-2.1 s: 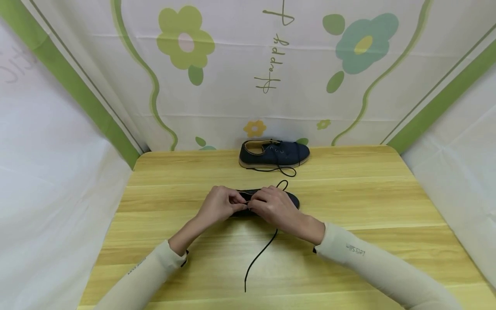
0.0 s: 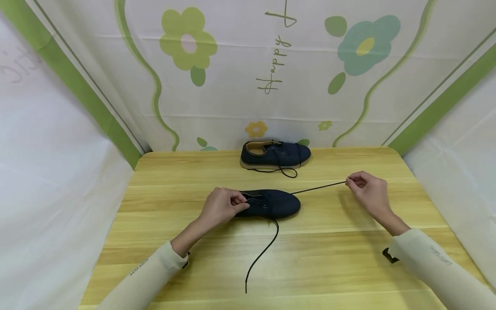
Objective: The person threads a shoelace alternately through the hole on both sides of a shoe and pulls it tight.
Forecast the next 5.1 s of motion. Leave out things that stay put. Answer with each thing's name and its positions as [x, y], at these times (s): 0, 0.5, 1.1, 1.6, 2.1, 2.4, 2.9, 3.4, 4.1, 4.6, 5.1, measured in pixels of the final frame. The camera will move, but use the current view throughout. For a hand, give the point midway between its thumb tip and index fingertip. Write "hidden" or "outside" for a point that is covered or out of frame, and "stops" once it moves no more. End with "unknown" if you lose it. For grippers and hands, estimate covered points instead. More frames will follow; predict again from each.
black shoelace: [304, 190] [308, 191] [306, 191] [304, 200] [277, 223] [276, 225] [259, 257] [273, 224] stops
left hand: [248, 207] [247, 207] [247, 207] [248, 203] [245, 192] [246, 191] [249, 195] [249, 197] [250, 195] [250, 192] [248, 191]
right hand: [350, 181] [362, 180] [358, 176] [324, 174] [275, 187] [248, 206] [233, 236] [235, 246] [244, 273] [248, 275] [250, 262]

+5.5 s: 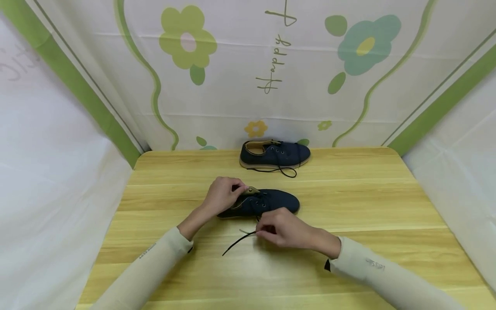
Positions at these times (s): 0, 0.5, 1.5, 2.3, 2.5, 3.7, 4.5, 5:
black shoelace: [255, 232] [271, 224] [270, 224] [267, 223] [268, 224] [265, 222] [262, 184] [270, 184]
right hand: [256, 237] [266, 204] [257, 199] [254, 192] [251, 192] [252, 183] [291, 165] [321, 164]

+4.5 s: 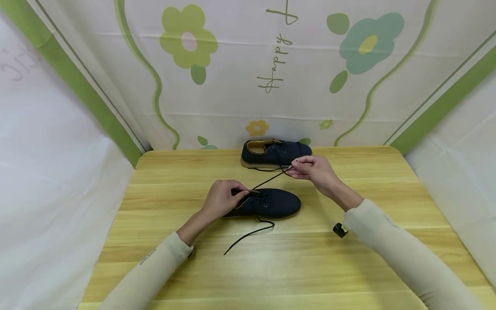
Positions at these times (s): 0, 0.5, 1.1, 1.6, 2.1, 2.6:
black shoelace: [263, 183] [271, 184] [277, 184] [278, 184] [285, 189] [276, 188]
right hand: [292, 165] [323, 164] [357, 162] [364, 160] [339, 163] [307, 183]

